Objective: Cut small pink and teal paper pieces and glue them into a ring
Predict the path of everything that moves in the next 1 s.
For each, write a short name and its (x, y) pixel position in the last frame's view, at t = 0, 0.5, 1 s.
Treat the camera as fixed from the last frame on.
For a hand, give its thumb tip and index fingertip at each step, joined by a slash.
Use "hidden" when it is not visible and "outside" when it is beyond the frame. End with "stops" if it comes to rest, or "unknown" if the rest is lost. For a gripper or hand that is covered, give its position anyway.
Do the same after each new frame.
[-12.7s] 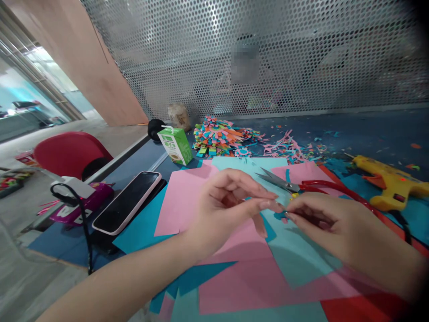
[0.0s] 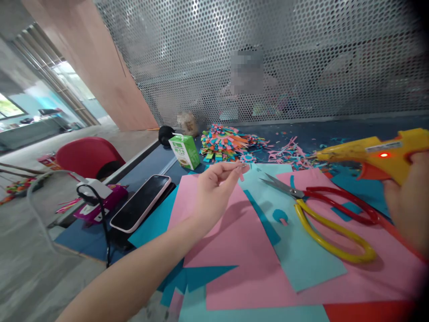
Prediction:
small pink paper strip: (242, 172) (247, 175) (255, 184)
left hand: (243, 165)/(244, 174) (249, 172)/(253, 172) (260, 179)/(263, 181)

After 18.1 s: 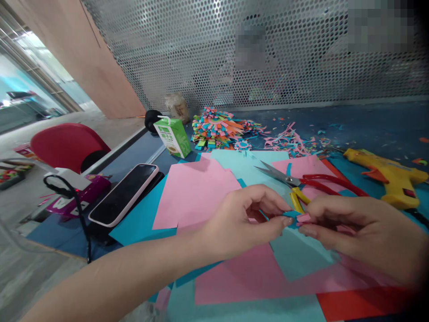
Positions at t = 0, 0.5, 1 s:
right hand: (292, 220)/(304, 230) (303, 228)/(300, 230) (297, 222)/(306, 233)

